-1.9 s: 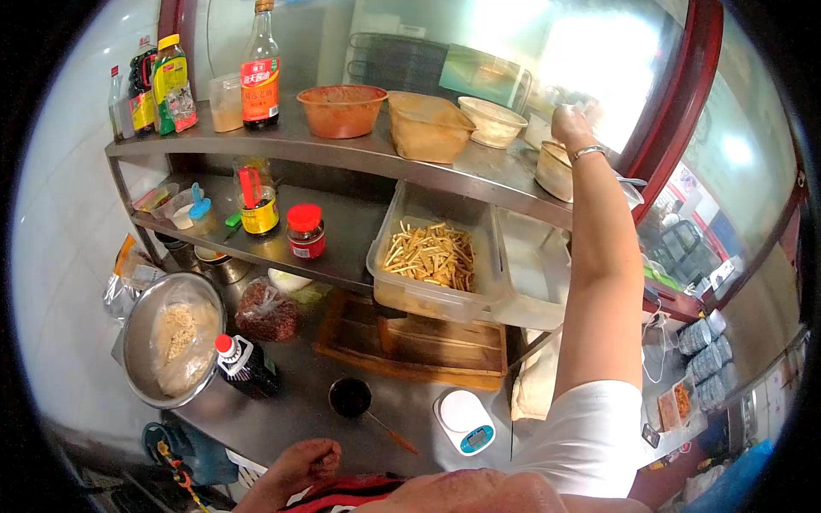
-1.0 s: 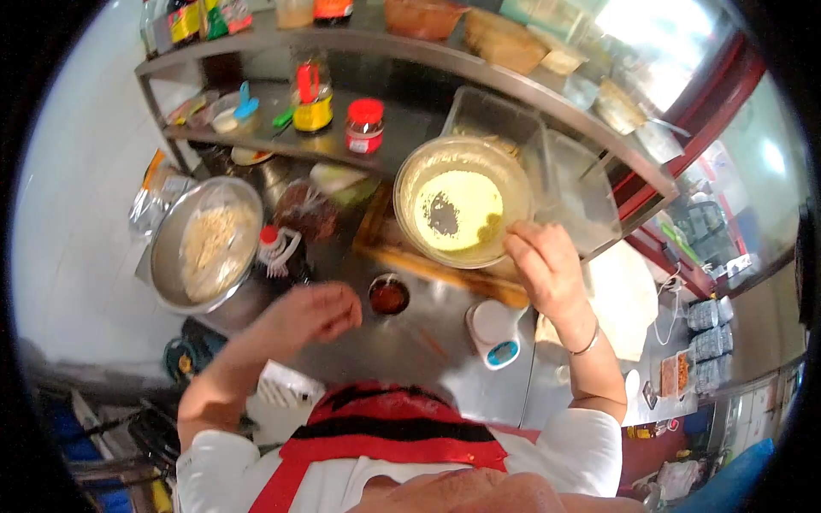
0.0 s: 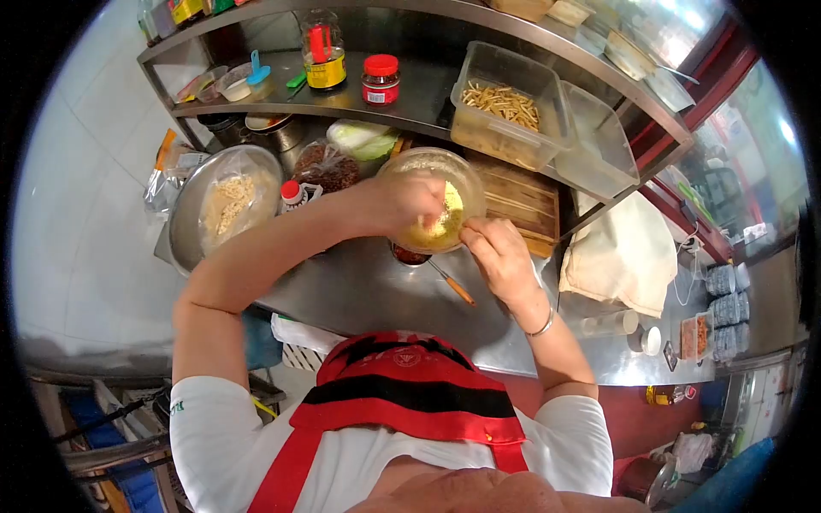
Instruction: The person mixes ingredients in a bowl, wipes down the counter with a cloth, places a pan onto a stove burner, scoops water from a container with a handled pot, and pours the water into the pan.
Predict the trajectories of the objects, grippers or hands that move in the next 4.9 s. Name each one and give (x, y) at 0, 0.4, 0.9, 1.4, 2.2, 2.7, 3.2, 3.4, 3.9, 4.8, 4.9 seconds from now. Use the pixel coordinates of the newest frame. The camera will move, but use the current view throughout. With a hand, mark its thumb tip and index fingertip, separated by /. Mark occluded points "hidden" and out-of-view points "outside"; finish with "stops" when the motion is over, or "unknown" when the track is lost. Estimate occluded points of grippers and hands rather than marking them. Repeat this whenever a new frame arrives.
clear plastic bowl of yellow powder: (435, 200) (433, 202) (438, 203) (459, 197) (596, 34) (574, 29) (573, 22) (572, 32) hidden hidden hidden
small steel sauce pot with wooden handle: (412, 255) (412, 255) (412, 255) (412, 255) (412, 255) (412, 255) (412, 255) (412, 255) (413, 246) (434, 247) (433, 250)
left hand: (420, 221)/(427, 218) (424, 209)/(447, 205) (407, 203)/(417, 201) (453, 230)/(465, 230) (368, 257)/(379, 270) (348, 352)/(344, 349) (351, 352)/(350, 347) (353, 347)/(353, 341) (326, 375)/(324, 376) (301, 380)/(301, 385) (302, 377)/(301, 382)
right hand: (472, 248)/(467, 233) (472, 246)/(467, 233) (476, 252)/(469, 235) (493, 247)/(491, 233) (629, 48)/(629, 40) (606, 34)/(607, 32) (596, 24)/(598, 18) (596, 35)/(603, 16) (446, 293)/(454, 284) (452, 304)/(449, 307) (454, 309)/(453, 308)

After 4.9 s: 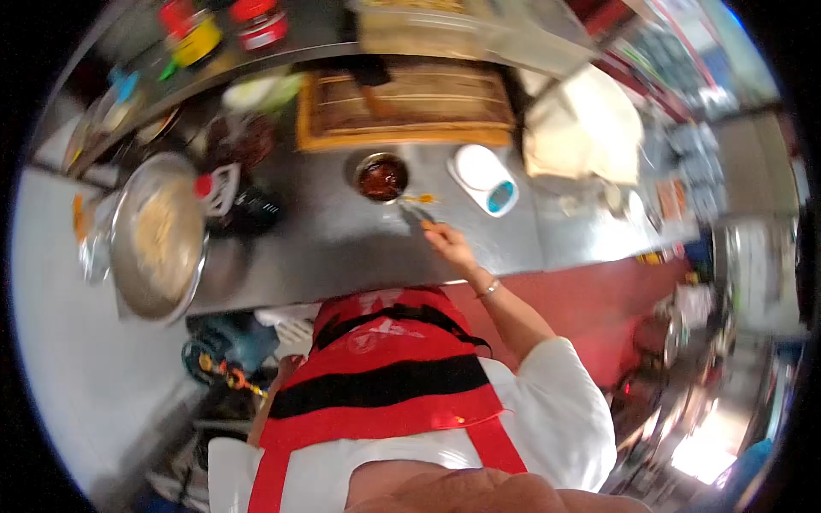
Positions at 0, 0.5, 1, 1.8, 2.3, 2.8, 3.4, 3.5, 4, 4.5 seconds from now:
small steel sauce pot with wooden handle: (382, 178) (397, 195) (437, 223) (404, 206) (377, 201) stops
clear water bottle: (585, 201) (585, 201) (585, 201) (585, 201) (585, 201) (601, 201) (527, 193) (505, 193) (453, 183) (444, 187)
beige bottle lid: (612, 198) (612, 198) (612, 198) (612, 198) (612, 198) (628, 195) (507, 179) (500, 196) (402, 193) (327, 283)
left hand: (304, 356)/(306, 361) (299, 351)/(304, 353) (364, 334)/(362, 332) (446, 259)/(448, 257) (408, 262)/(411, 259) (393, 265)/(392, 261) (510, 218)/(548, 166) (481, 211)/(527, 176) (400, 180)/(395, 184) (313, 274)/(321, 270)
right hand: (428, 234)/(426, 232) (436, 256)/(436, 259) (486, 281)/(484, 278) (455, 275)/(449, 261) (589, 205)/(614, 217) (609, 197)/(616, 193) (519, 209)/(526, 167) (496, 208)/(499, 164) (443, 202)/(435, 166) (435, 202)/(420, 170)

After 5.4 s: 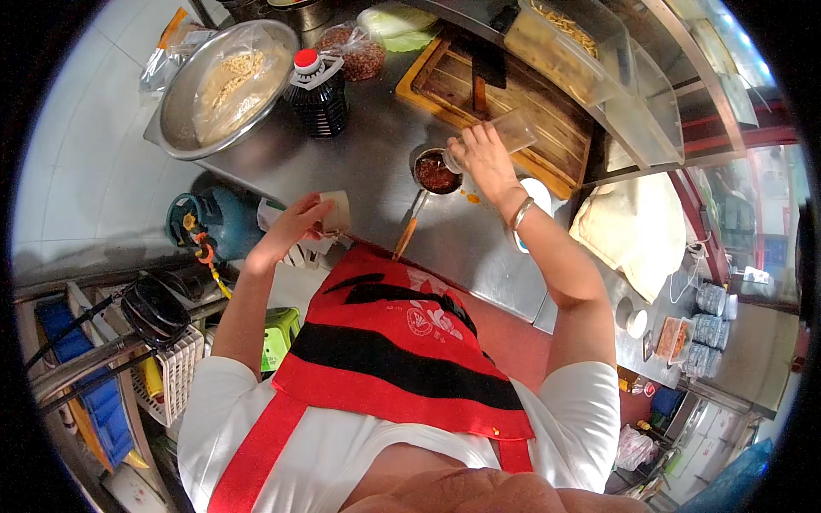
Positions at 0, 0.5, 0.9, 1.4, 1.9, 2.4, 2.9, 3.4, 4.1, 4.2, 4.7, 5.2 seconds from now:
small steel sauce pot with wooden handle: (436, 173) (436, 173) (436, 173) (436, 173) (436, 173) (436, 173) (436, 173) (441, 175) (441, 173) (439, 167) (416, 141) (413, 138)
clear water bottle: (491, 141) (441, 186) (439, 260) (500, 290) (535, 306) (555, 329) (564, 325) (600, 290) (598, 282) stops
beige bottle lid: (333, 212) (379, 181) (436, 254) (509, 285) (555, 302) (584, 342) (591, 333) (622, 293) stops
left hand: (327, 202)/(334, 201) (377, 198)/(370, 152) (429, 280)/(446, 226) (501, 305)/(520, 267) (554, 321)/(561, 284) (567, 345)/(598, 336) (576, 347)/(608, 330) (415, 246)/(402, 227) (416, 230)/(402, 234) (412, 225)/(400, 229) (389, 195)/(383, 201) (373, 178)/(372, 170)
right hand: (472, 154)/(456, 137) (430, 210)/(449, 166) (427, 276)/(445, 229) (489, 299)/(519, 273) (528, 319)/(558, 301) (549, 336)/(579, 319) (554, 327)/(575, 307) (606, 286)/(624, 291) (565, 307)/(580, 313) (552, 311)/(570, 314) (473, 326)/(486, 317) (442, 342)/(446, 342)

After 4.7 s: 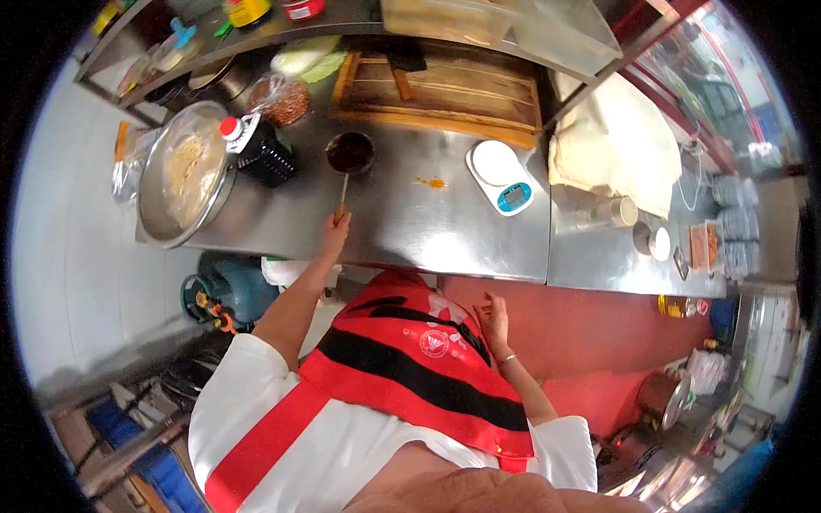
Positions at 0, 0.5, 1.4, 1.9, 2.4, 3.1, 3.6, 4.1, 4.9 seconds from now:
small steel sauce pot with wooden handle: (350, 154) (344, 150) (374, 163) stops
left hand: (350, 212)/(348, 220) (334, 202)/(333, 195) (559, 365)/(558, 360) (610, 338)/(602, 334) (694, 364)/(691, 367) (719, 335)/(717, 335) (735, 361)/(735, 364) (733, 369)/(732, 369) (715, 423)/(716, 427)
right hand: (480, 306)/(490, 293) (460, 332)/(466, 331) (515, 408)/(504, 411) (559, 394)/(551, 398) (619, 382)/(613, 383) (679, 374)/(674, 376) (698, 377)/(695, 378) (706, 393)/(704, 394) (707, 387)/(704, 386)

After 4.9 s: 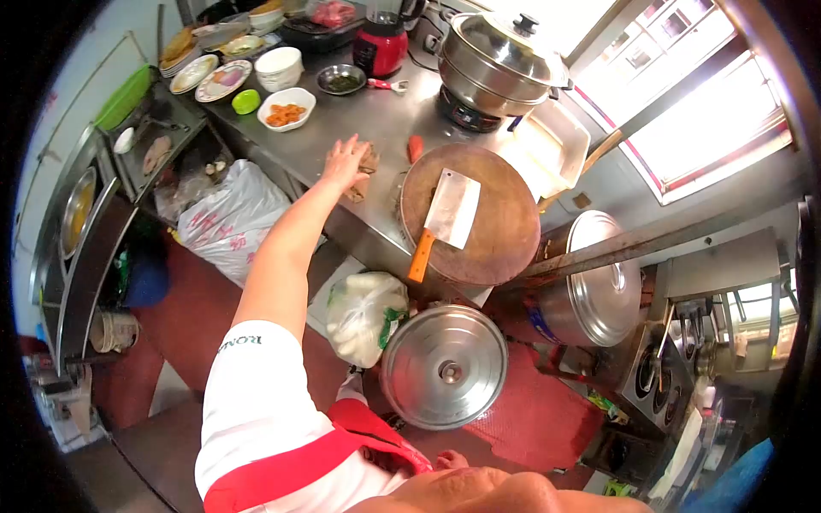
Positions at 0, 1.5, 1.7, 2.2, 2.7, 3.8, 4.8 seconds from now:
beige wiping cloth: (361, 172) (420, 407) (502, 470) outside outside outside outside
left hand: (364, 176)/(367, 144) (447, 409)/(449, 406) (521, 484)/(519, 479) outside outside outside outside
right hand: (436, 458)/(438, 455) (461, 462)/(464, 454) (509, 505)/(520, 493) outside outside outside outside

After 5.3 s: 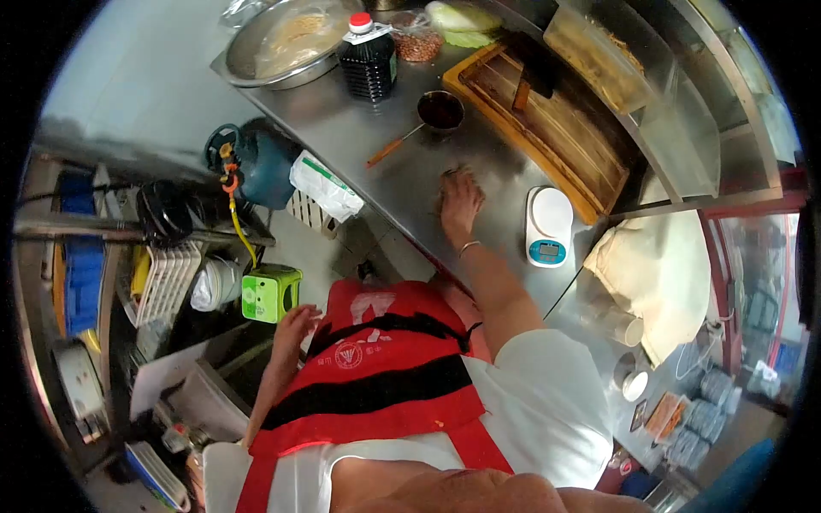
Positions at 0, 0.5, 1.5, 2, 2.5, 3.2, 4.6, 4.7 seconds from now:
beige wiping cloth: (452, 187) (484, 175) (428, 228) (509, 203) (493, 284) (476, 296) hidden hidden
left hand: (306, 311)/(314, 308) (348, 187)/(348, 176) (369, 154)/(375, 152) (365, 149)/(369, 154) (343, 204)/(343, 208) (479, 273)/(480, 280) (540, 438)/(535, 435) (540, 445)/(536, 444)
right hand: (451, 193)/(454, 178) (483, 190)/(483, 175) (427, 252)/(426, 236) (496, 217)/(510, 203) (481, 306)/(489, 291) (448, 320)/(482, 301) (450, 473)/(438, 470) (453, 473)/(436, 463)

